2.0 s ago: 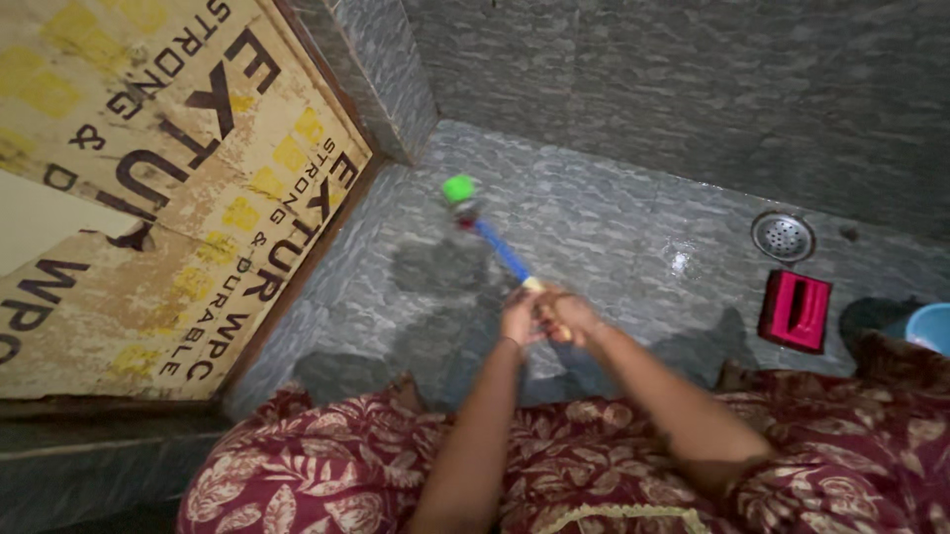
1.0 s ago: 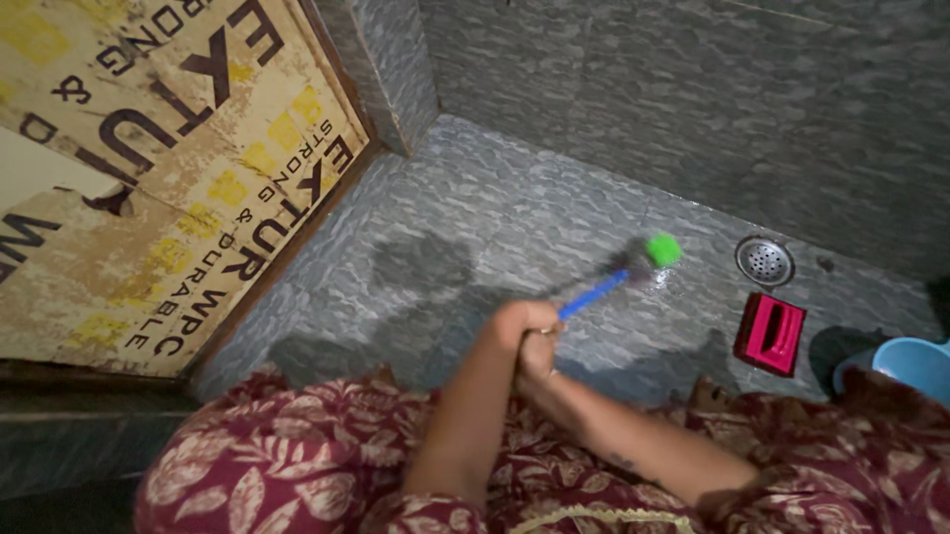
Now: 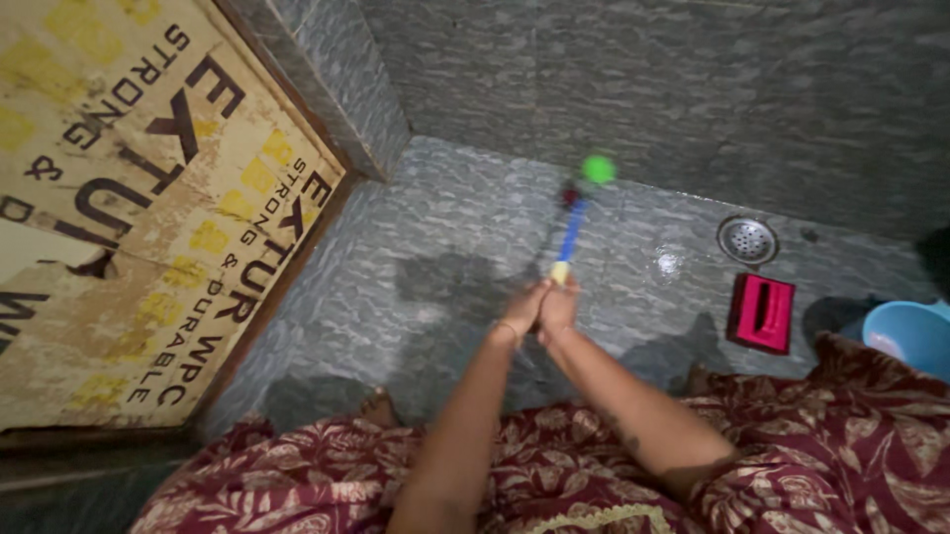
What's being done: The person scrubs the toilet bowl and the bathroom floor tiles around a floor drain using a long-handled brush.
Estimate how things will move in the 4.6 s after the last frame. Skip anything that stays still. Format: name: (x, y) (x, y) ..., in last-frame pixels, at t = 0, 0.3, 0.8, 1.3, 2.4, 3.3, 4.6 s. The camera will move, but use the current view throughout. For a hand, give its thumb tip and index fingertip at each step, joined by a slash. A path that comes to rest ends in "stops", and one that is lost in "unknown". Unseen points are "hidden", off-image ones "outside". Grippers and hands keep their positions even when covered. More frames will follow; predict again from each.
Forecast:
long-handled blue brush with red and green bristles: (572, 237) (657, 241) (468, 239) (529, 229) (438, 278) (392, 272) (527, 238)
left hand: (550, 277)/(553, 282) (518, 285)/(527, 294) (493, 282)/(495, 283) (479, 267)/(483, 264) (460, 285)/(457, 276) (407, 302)/(407, 300) (473, 288)/(471, 281)
right hand: (552, 278)/(551, 270) (589, 251)/(607, 252) (500, 267)/(494, 272) (497, 267)/(502, 266) (504, 319)/(494, 285) (450, 330)/(442, 292) (556, 298)/(556, 265)

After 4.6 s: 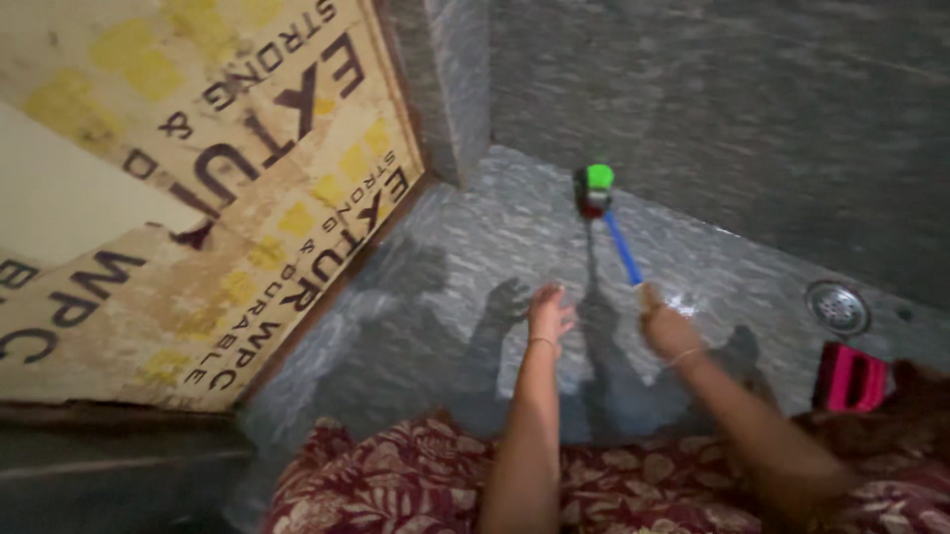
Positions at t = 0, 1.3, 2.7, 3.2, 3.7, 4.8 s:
long-handled blue brush with red and green bristles: (623, 249) (542, 270) (525, 285) (570, 259) (566, 269) (647, 306)
left hand: (561, 290)/(554, 284) (582, 310)/(578, 310) (585, 298)/(589, 302) (594, 290)/(611, 302) (584, 293)/(584, 302) (638, 323)/(636, 327)
right hand: (645, 315)/(650, 281) (594, 332)/(593, 311) (600, 337)/(596, 325) (601, 323)/(599, 301) (652, 269)/(645, 264) (689, 245)/(683, 242)

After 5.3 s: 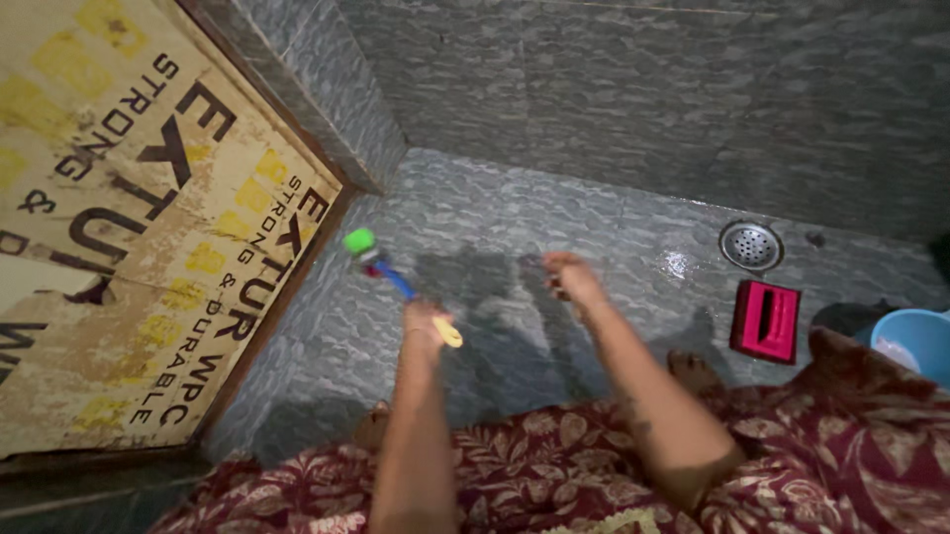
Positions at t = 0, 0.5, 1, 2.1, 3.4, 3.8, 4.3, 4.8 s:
long-handled blue brush with red and green bristles: (404, 288) (684, 321) (577, 229) (625, 240) (508, 231) (564, 215) (636, 204) (467, 162)
left hand: (420, 284)/(424, 296) (633, 338)/(630, 342) (560, 257)/(563, 266) (613, 258)/(607, 277) (472, 280)/(482, 288) (492, 255)/(496, 256) (486, 247)/(489, 244) (481, 242)/(484, 246)
right hand: (551, 265)/(546, 263) (597, 242)/(624, 233) (666, 245)/(697, 233) (615, 252)/(605, 258) (497, 251)/(502, 245) (611, 233)/(594, 242) (689, 243)/(682, 217) (501, 186)/(506, 173)

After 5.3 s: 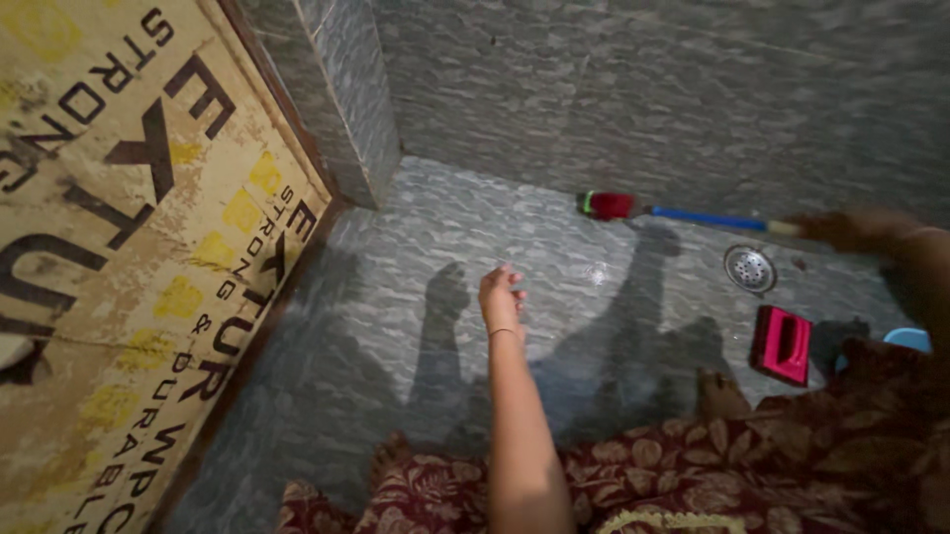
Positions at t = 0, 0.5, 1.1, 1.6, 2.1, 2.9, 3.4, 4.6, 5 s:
long-handled blue brush with red and green bristles: (707, 220) (576, 221) (677, 247) (522, 280) (480, 303) (473, 288) (566, 240) (454, 335) (585, 276)
left hand: (505, 268)/(506, 268) (568, 244)/(568, 245) (587, 253)/(587, 255) (560, 303)/(542, 298) (530, 323)/(530, 324) (531, 303)/(514, 308) (521, 327)/(503, 325) (527, 329)/(537, 325) (564, 315)/(563, 324)
right hand: (802, 245)/(799, 230) (620, 263)/(613, 246) (735, 311)/(730, 294) (578, 318)/(567, 307) (531, 355)/(522, 325) (521, 335)/(526, 337) (587, 279)/(584, 277) (536, 355)/(520, 348) (550, 317)/(535, 333)

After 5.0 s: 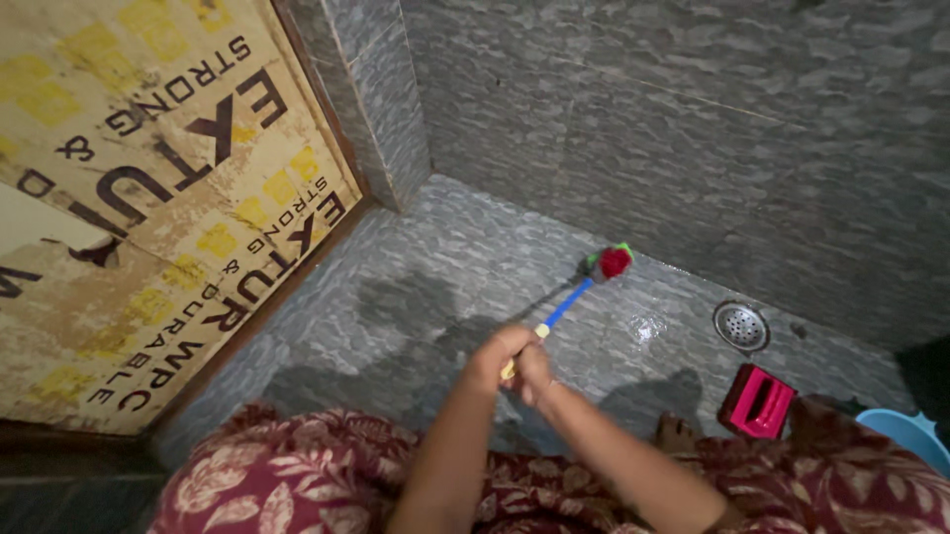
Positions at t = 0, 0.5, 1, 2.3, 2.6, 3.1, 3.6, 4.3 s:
long-handled blue brush with red and green bristles: (564, 306) (449, 303) (468, 281) (385, 312) (450, 280) (387, 287) (383, 316) (418, 311)
left hand: (539, 338)/(538, 346) (520, 318)/(520, 324) (479, 312)/(484, 327) (410, 342)/(417, 338) (405, 337)/(417, 333) (372, 317)/(397, 321) (365, 362)/(384, 361) (414, 446)/(411, 439)
right hand: (523, 336)/(506, 347) (504, 326)/(513, 341) (476, 321)/(469, 329) (438, 337)/(431, 338) (462, 316)/(460, 316) (384, 345)/(381, 334) (382, 367)/(383, 359) (423, 342)/(433, 350)

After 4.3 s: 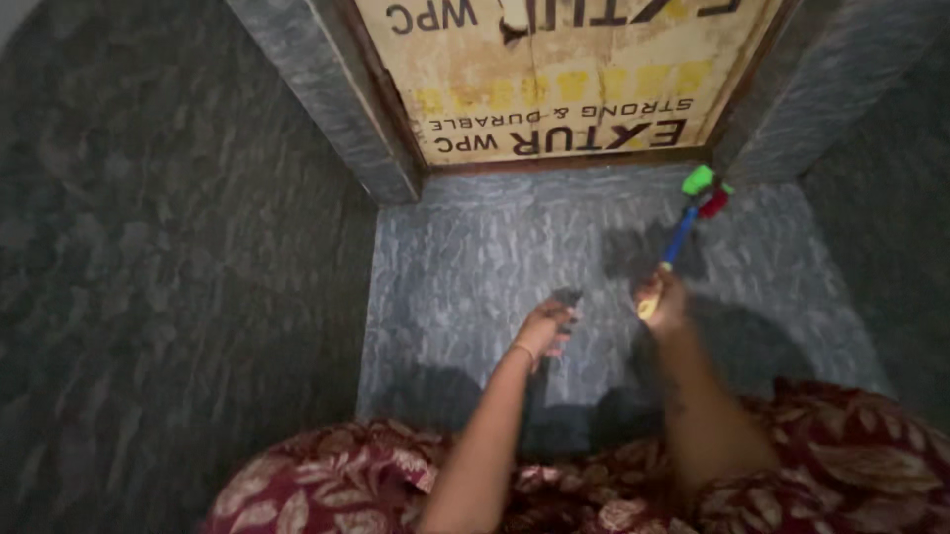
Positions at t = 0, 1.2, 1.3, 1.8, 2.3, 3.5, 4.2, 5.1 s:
long-handled blue brush with red and green bristles: (677, 242) (600, 241) (584, 237) (446, 290) (426, 231) (628, 259) (485, 292) (436, 299)
left hand: (569, 317)/(566, 313) (454, 330)/(458, 323) (454, 329)/(458, 323) (453, 317)/(454, 313) (440, 303)/(451, 295) (493, 315)/(497, 307) (495, 336)/(504, 332) (448, 312)/(439, 311)
right hand: (651, 267)/(651, 280) (593, 281)/(601, 276) (573, 286)/(581, 277) (485, 330)/(481, 306) (465, 268)/(461, 254) (651, 309)/(659, 311) (533, 349)/(535, 347) (461, 337)/(454, 332)

